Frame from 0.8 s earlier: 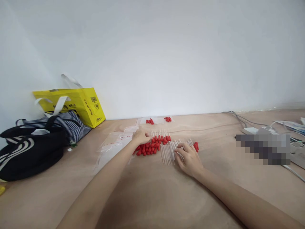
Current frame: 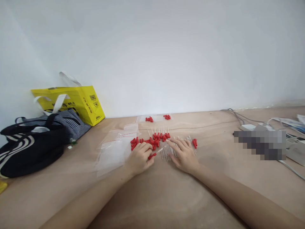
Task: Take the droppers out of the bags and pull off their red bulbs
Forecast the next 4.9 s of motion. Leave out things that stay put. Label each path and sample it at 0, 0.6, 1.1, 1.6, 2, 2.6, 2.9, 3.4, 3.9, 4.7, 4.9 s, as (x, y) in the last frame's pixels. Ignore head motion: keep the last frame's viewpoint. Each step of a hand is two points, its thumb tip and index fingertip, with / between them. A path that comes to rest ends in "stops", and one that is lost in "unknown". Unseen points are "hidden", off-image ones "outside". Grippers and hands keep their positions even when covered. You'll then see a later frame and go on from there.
glass dropper: (157, 153) (163, 158) (163, 158) (174, 149) (170, 146) (168, 146) (168, 146) hidden hidden hidden hidden
red rubber bulb: (152, 155) (161, 158) (160, 158) (148, 155) (146, 145) (137, 136) hidden hidden hidden hidden hidden
glass dropper: (150, 135) (150, 135) (150, 135) (150, 135) (150, 135) (150, 135) (150, 135) (148, 132) (146, 130) (159, 155) (161, 156)
red rubber bulb: hidden hidden hidden hidden hidden hidden hidden hidden (146, 134) (156, 156) (158, 156)
left hand: (153, 157)/(152, 158) (161, 159)/(163, 155) (160, 158)/(161, 159) (150, 154)/(152, 156) (146, 149)/(150, 142) (139, 139)/(138, 137) (142, 136)/(139, 137) (152, 132)/(149, 131) (149, 126)/(147, 125) (160, 157)/(161, 152) (159, 158)/(161, 155)
right hand: (170, 153)/(167, 142) (168, 156)/(163, 157) (170, 157)/(166, 158) (176, 151)/(171, 151) (173, 148)/(167, 145) (170, 151)/(166, 152) (169, 151)/(168, 154) (177, 151)/(175, 152) (172, 154)/(172, 156) (166, 155)/(160, 153) (168, 155)/(161, 153)

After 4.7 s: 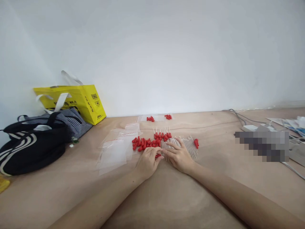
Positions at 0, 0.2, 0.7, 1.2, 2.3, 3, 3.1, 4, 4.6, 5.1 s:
glass dropper: (161, 155) (163, 156) (164, 156) (164, 157) (170, 145) (167, 144) hidden hidden hidden hidden
red rubber bulb: (158, 156) (159, 156) (161, 156) (161, 157) (133, 144) (131, 139) (139, 138) hidden hidden hidden
glass dropper: hidden hidden (155, 133) (155, 133) (155, 133) (155, 133) (155, 133) (155, 133) (157, 147) (164, 153)
red rubber bulb: hidden hidden hidden hidden hidden hidden hidden (155, 136) (158, 144) (161, 154)
left hand: (162, 156)/(162, 151) (160, 157)/(162, 154) (159, 156)/(162, 157) (157, 157)/(161, 162) (135, 145)/(137, 140) (136, 138)/(136, 139) (143, 137)/(142, 139) (157, 130)/(154, 130) (153, 153)/(152, 154) (160, 155)/(163, 152)
right hand: (167, 155)/(161, 152) (170, 154)/(162, 152) (169, 155)/(164, 156) (169, 155)/(166, 157) (171, 145)/(167, 143) (169, 147)/(168, 146) (173, 146)/(171, 143) (178, 160)/(176, 161) (169, 151)/(165, 141) (168, 153)/(163, 152)

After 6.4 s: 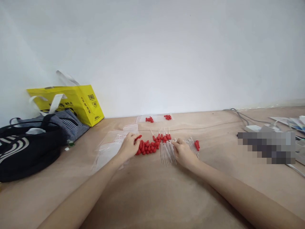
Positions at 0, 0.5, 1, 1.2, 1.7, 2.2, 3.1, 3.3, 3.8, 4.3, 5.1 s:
glass dropper: (153, 135) (153, 135) (151, 128) (151, 126) (159, 159) (154, 150) (161, 160) (162, 162) (162, 164) (162, 164) (177, 145)
red rubber bulb: (154, 138) (154, 138) (156, 149) (156, 154) (158, 168) (151, 156) (158, 160) (159, 162) (158, 164) (157, 164) (139, 135)
left hand: (139, 139)/(141, 137) (149, 135)/(145, 137) (159, 134)/(155, 134) (152, 129)/(151, 132) (158, 160)/(158, 171) (153, 157)/(152, 160) (158, 159)/(160, 157) (159, 162)/(160, 161) (158, 164)/(160, 162) (153, 161)/(157, 164) (139, 137)/(138, 133)
right hand: (176, 148)/(171, 147) (174, 150)/(170, 149) (172, 148)/(169, 148) (171, 147)/(169, 145) (166, 172)/(167, 146) (169, 158)/(169, 143) (165, 159)/(159, 157) (168, 161)/(163, 161) (167, 163)/(164, 164) (168, 164)/(165, 164) (180, 148)/(174, 146)

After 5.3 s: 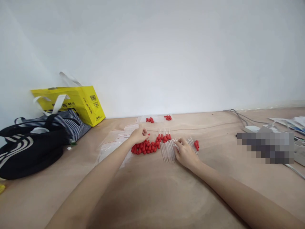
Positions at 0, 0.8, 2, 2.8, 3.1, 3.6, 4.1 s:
glass dropper: hidden hidden (161, 158) (164, 160) (163, 161) (164, 162) (185, 137)
left hand: (148, 137)/(146, 134) (160, 135)/(157, 136) (153, 160)/(153, 163) (159, 159)/(161, 161) (158, 160)/(160, 162) (157, 162)/(160, 164) (152, 160)/(155, 156)
right hand: (176, 147)/(174, 145) (189, 180)/(178, 148) (164, 159)/(160, 156) (169, 159)/(166, 159) (168, 159)/(166, 160) (169, 160)/(166, 161) (188, 142)/(184, 143)

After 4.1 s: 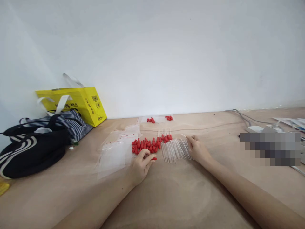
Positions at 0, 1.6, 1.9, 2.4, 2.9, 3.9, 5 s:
glass dropper: hidden hidden (155, 131) (163, 157) (164, 159) (166, 162) (183, 146)
red rubber bulb: hidden hidden hidden (159, 158) (161, 159) (161, 163) (154, 134)
right hand: (190, 142)/(185, 143) (179, 155)/(176, 154) (183, 146)/(180, 144) (168, 158)/(165, 156) (172, 156)/(166, 157) (174, 159)/(171, 160) (182, 147)/(180, 147)

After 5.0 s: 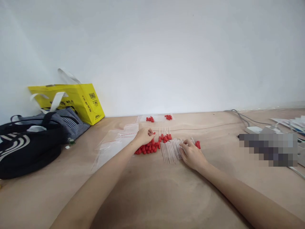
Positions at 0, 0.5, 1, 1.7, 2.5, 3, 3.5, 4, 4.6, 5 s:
glass dropper: hidden hidden hidden (159, 157) (162, 161) (163, 162) (194, 142) (191, 145) hidden hidden
red rubber bulb: hidden hidden hidden (155, 158) (157, 161) (156, 162) (150, 152) (145, 135) hidden hidden
right hand: (181, 148)/(180, 148) (180, 149)/(178, 148) (179, 149)/(177, 150) (164, 161)/(160, 154) (169, 158)/(167, 161) (173, 159)/(171, 160) (196, 145)/(191, 146) (191, 145)/(189, 146) (181, 155)/(178, 155) (181, 155)/(177, 155)

